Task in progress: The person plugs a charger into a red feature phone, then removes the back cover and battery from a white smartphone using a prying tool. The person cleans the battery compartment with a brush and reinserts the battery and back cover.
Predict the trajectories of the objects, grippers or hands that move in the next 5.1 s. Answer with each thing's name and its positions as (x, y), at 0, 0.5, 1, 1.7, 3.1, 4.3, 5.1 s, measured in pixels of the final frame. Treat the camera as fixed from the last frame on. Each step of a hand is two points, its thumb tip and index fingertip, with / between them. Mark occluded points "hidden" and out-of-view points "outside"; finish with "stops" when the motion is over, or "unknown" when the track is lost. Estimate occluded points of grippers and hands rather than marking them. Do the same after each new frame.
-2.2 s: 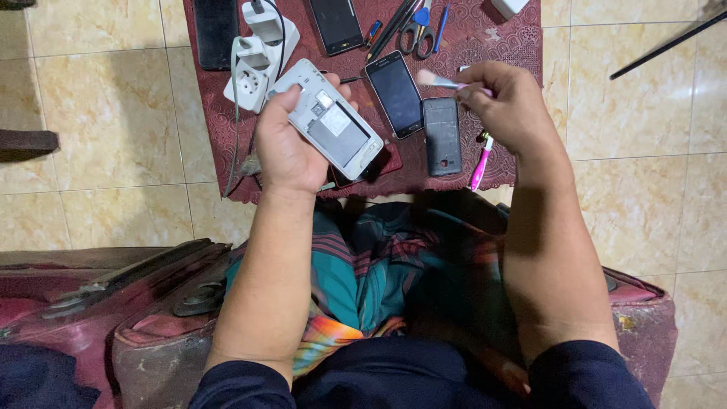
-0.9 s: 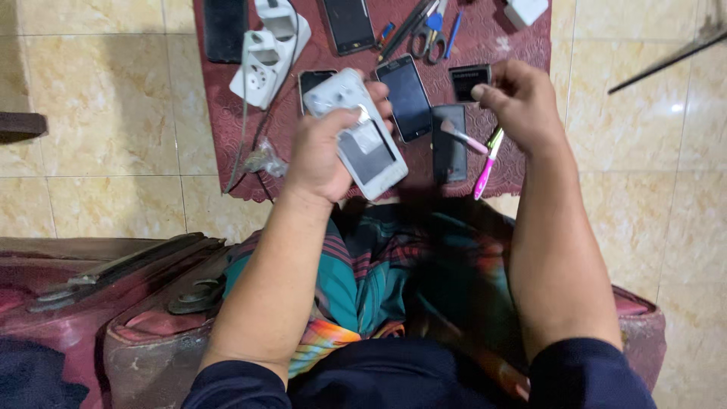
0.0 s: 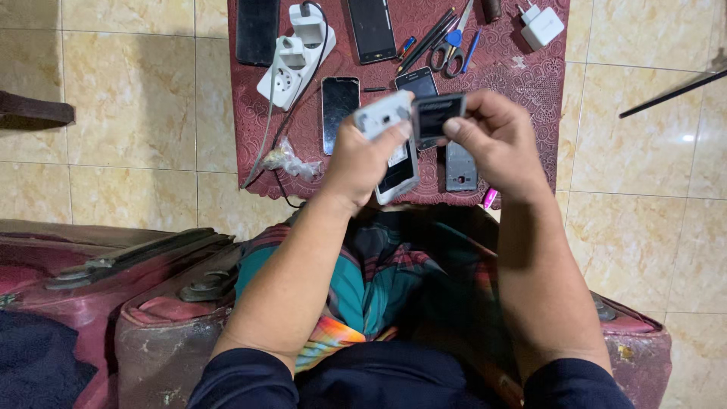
white smartphone: (389, 148) (381, 143) (381, 146) (367, 130) (358, 126) (382, 134) (396, 97)
Samsung phone battery: (438, 117) (455, 102) (410, 116) (420, 122) (374, 149) (385, 157) (397, 124)
left hand: (408, 125)/(411, 96) (371, 98)/(397, 99) (396, 124)/(397, 94) (330, 79)/(370, 76) (299, 77)/(357, 71) (336, 84)/(396, 80) (406, 118)/(425, 115)
right hand: (450, 125)/(449, 116) (465, 102)/(463, 100) (428, 141)/(423, 119) (438, 122)/(435, 94) (395, 174)/(387, 145) (391, 166)/(393, 150) (445, 115)/(430, 131)

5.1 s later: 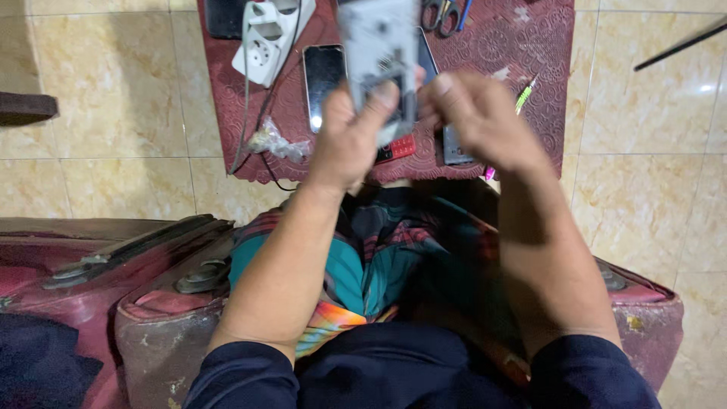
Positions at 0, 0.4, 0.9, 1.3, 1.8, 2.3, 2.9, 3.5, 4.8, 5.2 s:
white smartphone: (381, 66) (336, 57) (333, 63) (391, 81) (411, 96) (367, 68) (371, 72) (345, 64) (410, 98) (365, 72)
Samsung phone battery: (383, 97) (345, 74) (338, 78) (387, 107) (403, 120) (368, 94) (373, 96) (355, 83) (412, 107) (365, 97)
small pink brush: (477, 115) (478, 114) (476, 107) (455, 72) (460, 105) (438, 136) (431, 114) (407, 132) (507, 59) (499, 60)
left hand: (392, 89)/(414, 85) (342, 56)/(357, 38) (336, 64)/(362, 43) (389, 116)/(408, 88) (402, 135)/(423, 119) (370, 88)/(390, 64) (369, 73)/(393, 60) (335, 58)/(371, 59) (402, 125)/(401, 122) (374, 82)/(383, 77)
right hand: (437, 83)/(423, 102) (489, 112)/(498, 107) (486, 125)/(490, 117) (460, 77)/(461, 62) (459, 106)/(448, 102) (447, 148)/(422, 130) (431, 120)/(419, 111) (409, 133)/(406, 121) (481, 72)/(476, 72) (493, 60)/(494, 59)

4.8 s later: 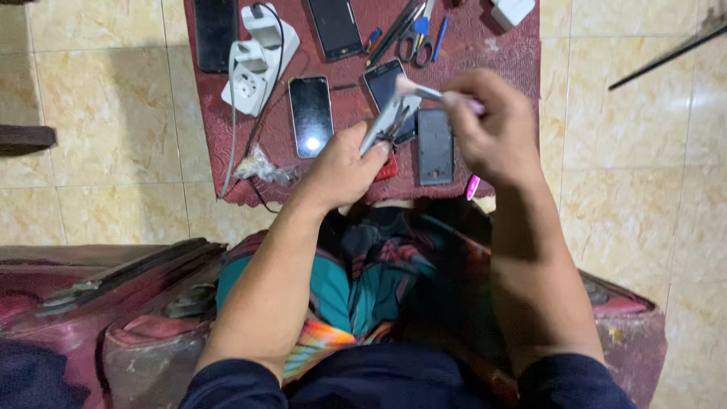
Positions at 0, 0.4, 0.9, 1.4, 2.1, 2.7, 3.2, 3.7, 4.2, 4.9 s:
white smartphone: (390, 122) (345, 101) (332, 100) (333, 98) (369, 118) (371, 123) (337, 104) (323, 87) (313, 89) (311, 99)
Samsung phone battery: (392, 130) (346, 123) (339, 123) (340, 127) (371, 138) (361, 142) (347, 124) hidden hidden hidden
small pink brush: (437, 95) (462, 87) (445, 117) stops
dark phone back cover: (435, 147) (435, 147) (422, 138) (438, 85) (431, 77) (410, 143) (372, 91) (331, 103) (324, 109) (309, 113)
left hand: (383, 147)/(383, 144) (353, 109)/(362, 104) (348, 106)/(354, 96) (341, 104)/(355, 96) (385, 130)/(391, 112) (378, 154)/(391, 127) (333, 99)/(362, 93) (354, 108)/(361, 92) (348, 106)/(354, 85) (341, 106)/(362, 87)
right hand: (452, 96)/(448, 96) (469, 83)/(471, 82) (406, 144)/(447, 119) (480, 75)/(484, 47) (467, 76)/(484, 36) (475, 93)/(470, 60) (444, 93)/(448, 90) (383, 126)/(390, 117) (381, 130)/(388, 111) (369, 132)/(364, 129)

